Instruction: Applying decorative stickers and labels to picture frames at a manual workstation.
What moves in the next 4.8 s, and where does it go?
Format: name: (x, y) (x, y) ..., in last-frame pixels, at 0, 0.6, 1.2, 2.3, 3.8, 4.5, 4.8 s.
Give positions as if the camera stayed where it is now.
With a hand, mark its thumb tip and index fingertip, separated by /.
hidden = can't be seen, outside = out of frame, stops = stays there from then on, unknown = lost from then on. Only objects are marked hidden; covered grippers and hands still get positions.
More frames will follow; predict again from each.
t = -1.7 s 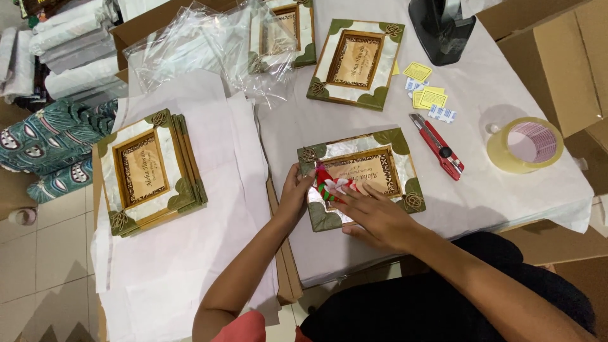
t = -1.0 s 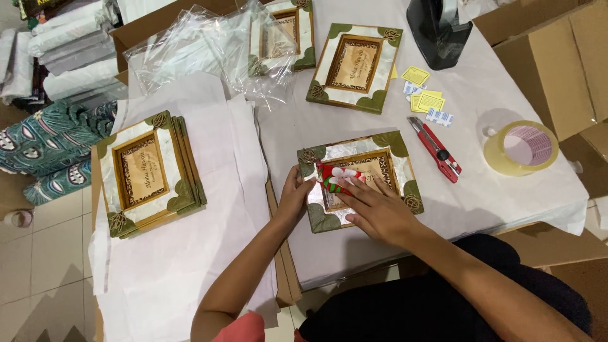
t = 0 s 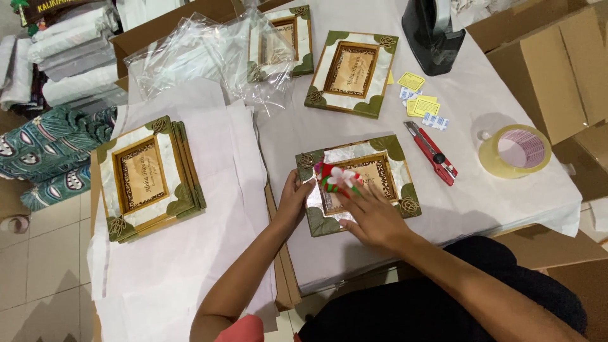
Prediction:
red floral cloth: (338, 179) (329, 190) (351, 161) (329, 185) (369, 159) (331, 186) (331, 188)
right hand: (337, 222)/(335, 195) (336, 234)/(325, 210) (351, 204)/(352, 178) (334, 231)/(327, 205) (348, 208)/(365, 178) (335, 239)/(327, 203) (336, 238)/(325, 206)

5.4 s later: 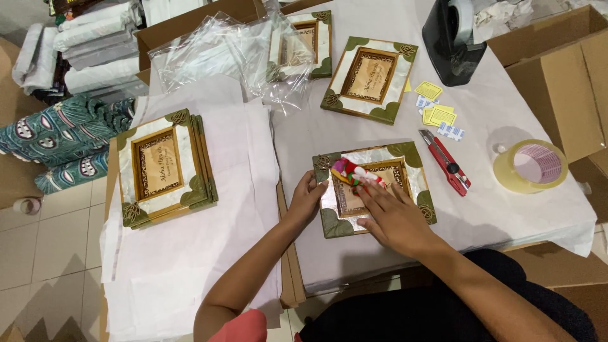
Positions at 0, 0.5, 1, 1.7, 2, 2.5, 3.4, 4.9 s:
red floral cloth: (355, 174) (380, 162) (355, 177) (344, 193) (356, 174) (380, 162) (348, 195) (350, 208)
right hand: (356, 222)/(356, 189) (368, 205)/(380, 178) (350, 228)/(353, 195) (350, 236)/(344, 209) (361, 215)/(362, 190) (373, 201)/(382, 177) (347, 241)/(344, 213) (360, 233)/(356, 223)

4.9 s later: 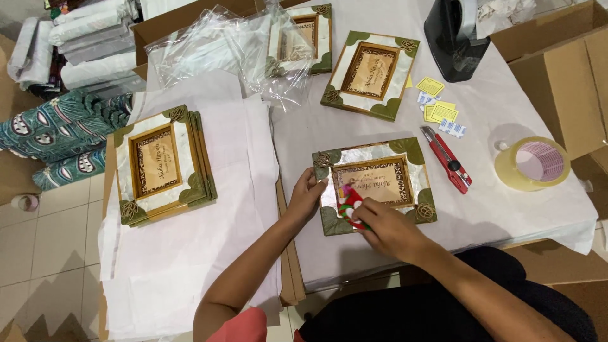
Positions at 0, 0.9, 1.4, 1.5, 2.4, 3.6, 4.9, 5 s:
green and white picture frame: (374, 185) (373, 185) (337, 174) (313, 169) (131, 159) (151, 159) stops
red floral cloth: (351, 205) (397, 210) (419, 211) (418, 210) (414, 206) (416, 206) (391, 200) (392, 201)
left hand: (328, 180)/(328, 168) (329, 178)/(329, 169) (290, 177)/(287, 170) (266, 180)/(261, 171) (109, 212)/(111, 226) (136, 202)/(142, 205) (371, 114)/(378, 97) (374, 107)/(382, 88)
right hand: (360, 230)/(356, 220) (422, 223)/(415, 215) (434, 227)/(432, 230) (430, 226)/(435, 231) (423, 223)/(432, 228) (424, 223)/(431, 225) (398, 216)/(401, 215) (399, 217)/(400, 215)

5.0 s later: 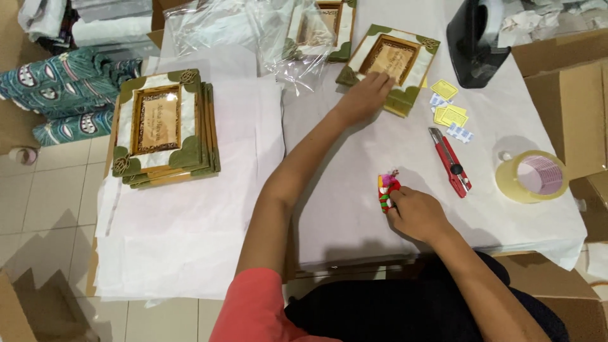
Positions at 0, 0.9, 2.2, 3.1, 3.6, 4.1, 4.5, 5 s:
red floral cloth: (389, 191) (400, 199) (386, 190) (382, 194) (403, 174) (383, 187) (365, 204) (393, 179)
green and white picture frame: (389, 66) (360, 149) (365, 179) stops
left hand: (384, 99)/(395, 80) (338, 179)/(346, 172) (346, 168)/(343, 141) stops
right hand: (393, 207)/(395, 206) (418, 197)/(414, 202) (390, 195)/(383, 187) (384, 195)/(380, 190) (405, 178)/(401, 171) (387, 196)/(381, 187) (371, 206)/(367, 207) (399, 188)/(391, 180)

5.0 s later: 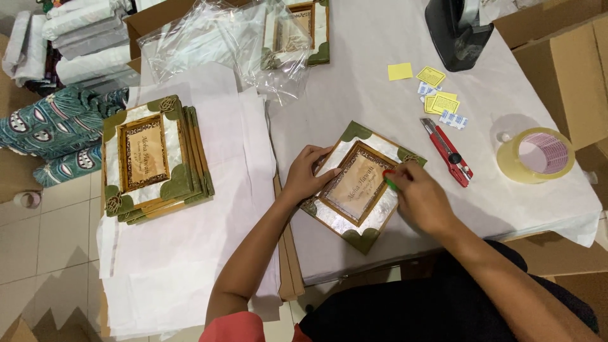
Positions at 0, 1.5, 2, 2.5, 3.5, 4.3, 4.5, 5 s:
red floral cloth: (389, 180) (393, 172) (384, 184) (399, 168) (379, 188) (409, 155) (403, 163) (373, 193)
right hand: (397, 188)/(388, 180) (400, 183)/(393, 172) (391, 204)/(385, 186) (411, 179)/(402, 169) (387, 199)/(381, 193) (418, 168)/(410, 159) (412, 174)/(405, 166) (383, 206)/(376, 202)

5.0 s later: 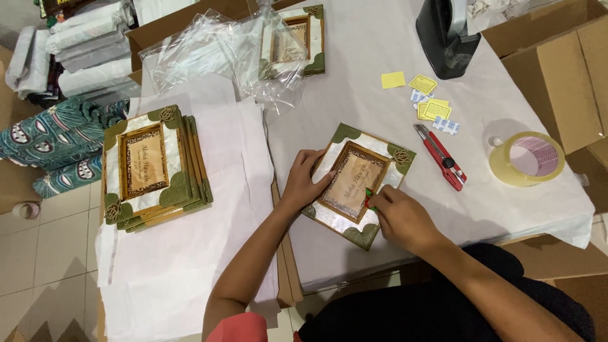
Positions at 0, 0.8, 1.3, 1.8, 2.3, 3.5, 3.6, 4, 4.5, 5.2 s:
red floral cloth: (370, 198) (388, 168) (368, 196) (355, 214) (348, 225) (341, 246) (343, 245) (366, 227) (346, 239) (361, 227)
right hand: (380, 210)/(373, 207) (400, 177)/(393, 170) (378, 207)/(371, 202) (364, 225)/(357, 223) (362, 234)/(357, 235) (353, 245)/(347, 254) (357, 246)/(352, 253) (381, 224)/(375, 229) (350, 236)/(351, 237) (370, 225)/(363, 228)

